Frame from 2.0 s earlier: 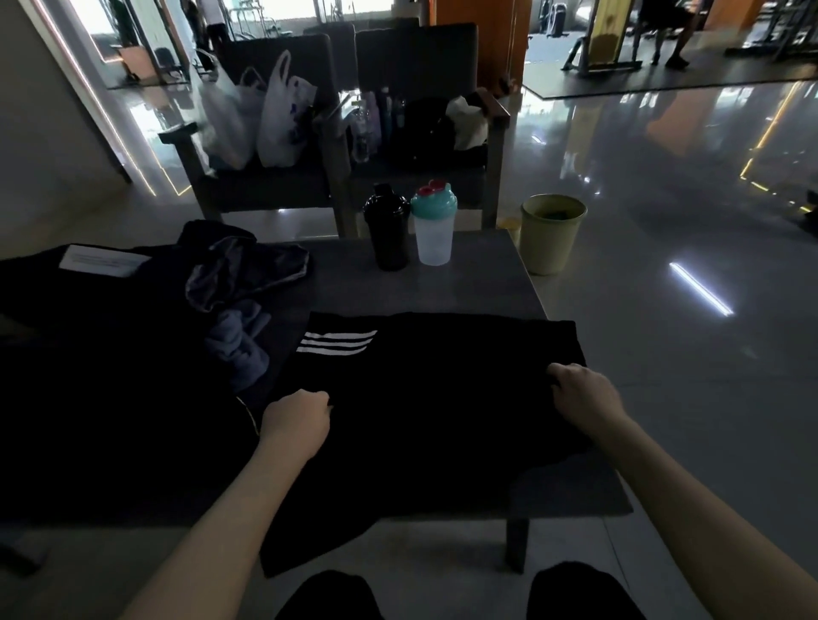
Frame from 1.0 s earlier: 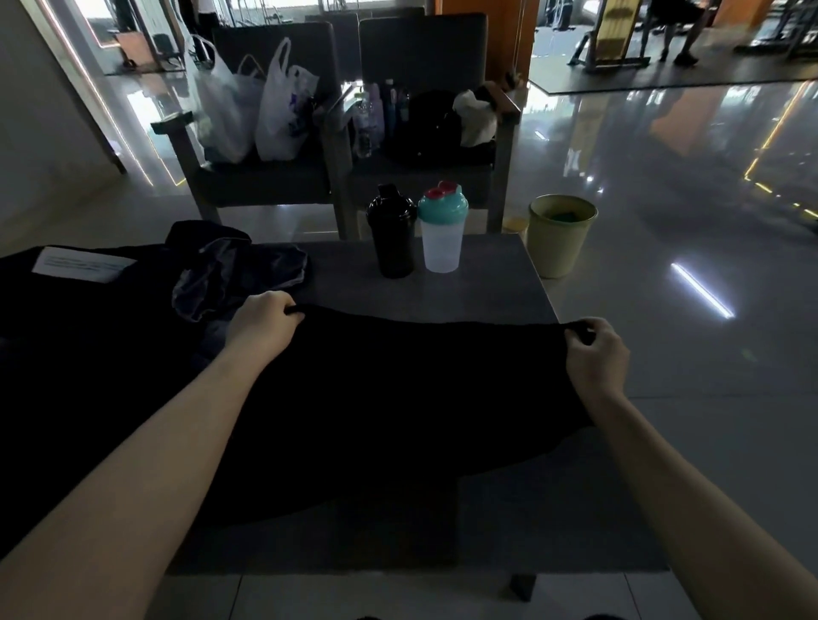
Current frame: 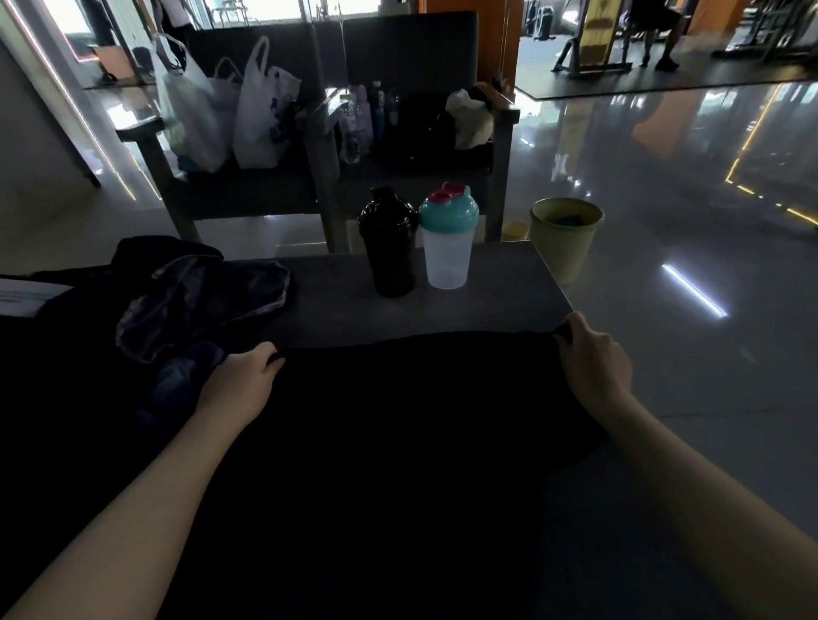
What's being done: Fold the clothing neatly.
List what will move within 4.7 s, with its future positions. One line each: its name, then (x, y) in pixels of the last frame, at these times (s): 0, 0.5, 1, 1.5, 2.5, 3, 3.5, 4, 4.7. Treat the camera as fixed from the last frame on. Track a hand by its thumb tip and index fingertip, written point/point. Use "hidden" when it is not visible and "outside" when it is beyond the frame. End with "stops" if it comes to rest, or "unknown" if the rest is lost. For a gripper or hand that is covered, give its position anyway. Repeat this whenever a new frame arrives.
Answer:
black shorts with white stripes: (403, 419) (411, 419) (413, 424) (416, 435) (445, 443) (460, 475) (460, 475) (460, 475) (470, 467)
left hand: (281, 353)/(272, 368) (277, 362)/(262, 374) (369, 413)/(351, 374) (364, 418)/(346, 378) (360, 425)/(345, 387) (403, 453)/(379, 417) (378, 531)/(353, 471) (348, 611)/(351, 524) (472, 549)/(442, 480)
right hand: (562, 331)/(570, 331) (556, 339)/(586, 334) (552, 388)/(571, 398) (565, 385)/(566, 349) (571, 419)/(586, 419) (545, 446)/(553, 392) (570, 527)/(577, 458) (532, 578)/(534, 505) (674, 468)/(687, 489)

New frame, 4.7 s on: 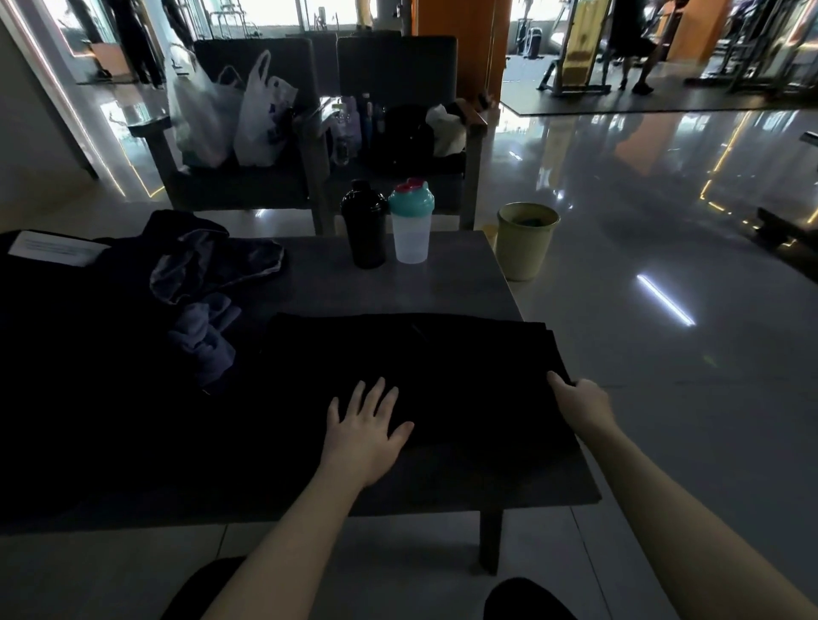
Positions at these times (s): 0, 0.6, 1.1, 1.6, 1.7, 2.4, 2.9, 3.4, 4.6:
black shorts with white stripes: (415, 381) (401, 370) (364, 372) (368, 377) (373, 377) (415, 372) (431, 391) (430, 391) (423, 362)
left hand: (408, 419)/(392, 382) (406, 411)/(395, 382) (340, 382)/(349, 374) (381, 356)/(353, 368) (396, 374)/(353, 360) (403, 400)/(428, 383) (417, 469)/(415, 415) (402, 474)/(403, 417) (346, 369)/(349, 363)
right hand: (551, 374)/(565, 395) (474, 332)/(476, 314) (377, 363)/(383, 341) (396, 355)/(401, 313) (399, 367)/(409, 327) (476, 404)/(493, 391) (511, 445)/(528, 439) (493, 471)/(496, 411) (492, 354)/(502, 340)

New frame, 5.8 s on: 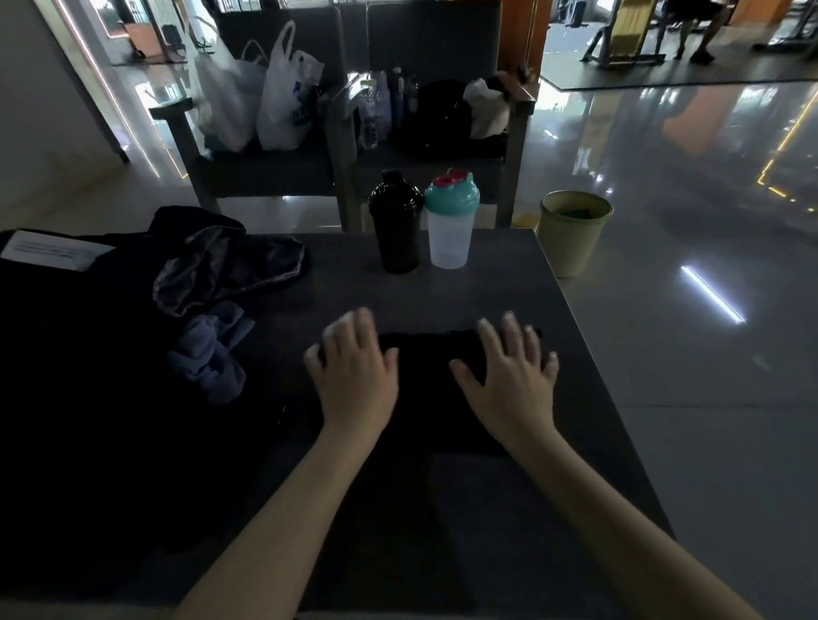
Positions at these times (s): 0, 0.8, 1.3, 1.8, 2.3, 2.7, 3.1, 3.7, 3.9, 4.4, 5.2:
black shorts with white stripes: (432, 390) (435, 393) (432, 406) (424, 410) (418, 425) (428, 423) (436, 423) (490, 416) (489, 438) (499, 443) (493, 471)
left hand: (393, 344)/(361, 307) (387, 429)/(395, 378) (397, 410)/(392, 376) (396, 398)/(381, 367) (362, 400)/(295, 384) (354, 411)/(342, 407) (386, 386)/(362, 351) (503, 424)/(498, 367) (536, 419)/(507, 388) (494, 465)/(490, 385) (473, 465)/(469, 417)
right hand: (457, 360)/(485, 315) (517, 455)/(508, 409) (496, 426)/(503, 403) (440, 397)/(457, 353) (446, 442)/(441, 392) (455, 433)/(454, 382) (470, 449)/(480, 395) (501, 448)/(514, 398) (525, 459)/(522, 413) (507, 426)/(532, 414) (487, 440)/(499, 415)

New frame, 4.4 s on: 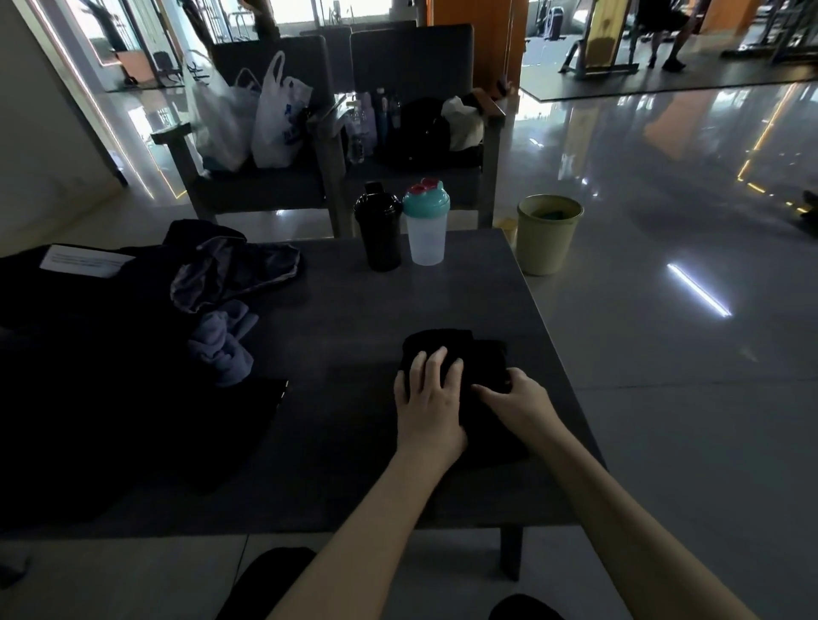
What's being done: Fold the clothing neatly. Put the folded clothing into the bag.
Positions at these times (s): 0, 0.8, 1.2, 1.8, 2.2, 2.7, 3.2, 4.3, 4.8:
black shorts with white stripes: (465, 399) (459, 418) (435, 414) (336, 381) (306, 364) (276, 282) (137, 213) (111, 199) (80, 255)
navy duffel bag with white label: (125, 284) (125, 284) (125, 284) (125, 284) (125, 284) (125, 284) (125, 284) (129, 265) (135, 271)
left hand: (460, 414)/(455, 351) (440, 411)/(439, 377) (396, 382)/(400, 342) (255, 378)/(254, 348) (229, 442)/(220, 409) (114, 341)/(104, 319) outside/(0, 243) (47, 245)/(68, 249) (42, 249)/(65, 253)
right hand: (471, 384)/(493, 376) (453, 393)/(464, 375) (425, 385)/(431, 353) (330, 356)/(342, 339) (303, 330)/(307, 320) (272, 251)/(279, 248) (141, 191)/(127, 168) (102, 182)/(118, 171) (70, 242)/(75, 233)

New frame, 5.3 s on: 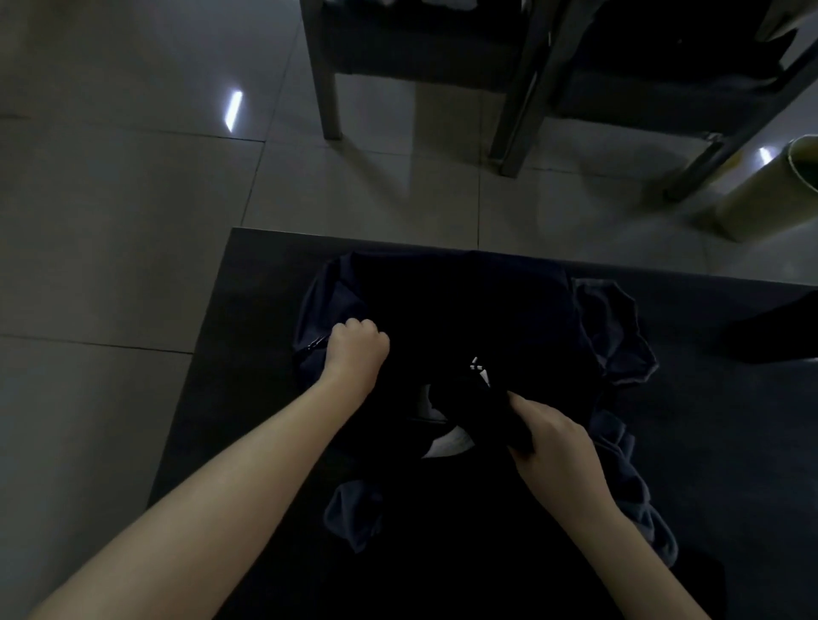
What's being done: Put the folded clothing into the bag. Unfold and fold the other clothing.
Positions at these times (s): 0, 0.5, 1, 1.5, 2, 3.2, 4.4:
navy duffel bag with white label: (447, 345) (448, 345) (445, 344) (451, 344) (450, 345) (453, 358) (450, 378)
black T-shirt with striped sleeves: (486, 556) (486, 556) (486, 556) (486, 556) (486, 556) (486, 556) (533, 612)
left hand: (357, 356)/(370, 336) (334, 301)/(332, 291) (390, 370)/(384, 344) (404, 311)/(399, 311) (393, 242)/(381, 253) (390, 351)/(388, 312) outside/(526, 568)
right hand: (507, 431)/(491, 396) (501, 428)/(490, 392) (501, 440)/(490, 402) (507, 448)/(502, 406) (496, 440)/(493, 405) (513, 541)/(508, 501) outside

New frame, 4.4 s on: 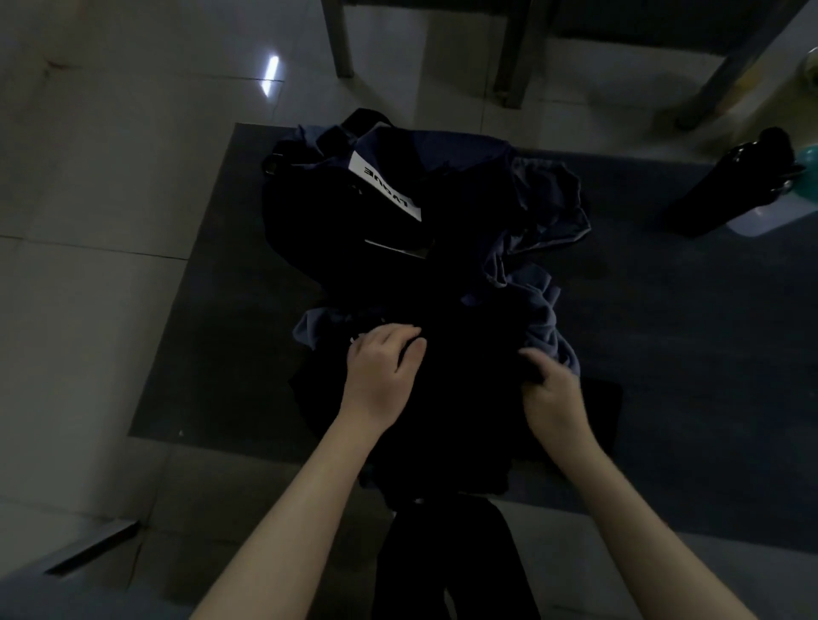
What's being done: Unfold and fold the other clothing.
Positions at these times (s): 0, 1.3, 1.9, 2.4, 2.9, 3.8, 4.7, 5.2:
black T-shirt with striped sleeves: (447, 396) (615, 384) (647, 399) (678, 389) (682, 382) (682, 383) (693, 382) (693, 401)
left hand: (419, 337)/(421, 326) (644, 421)/(619, 366) (616, 347)/(593, 367) (680, 401)/(653, 407) (726, 327)/(761, 319) outside (746, 370)/(748, 364) outside
right hand: (523, 375)/(501, 357) (678, 444)/(689, 397) (764, 392)/(752, 406) outside outside outside outside outside

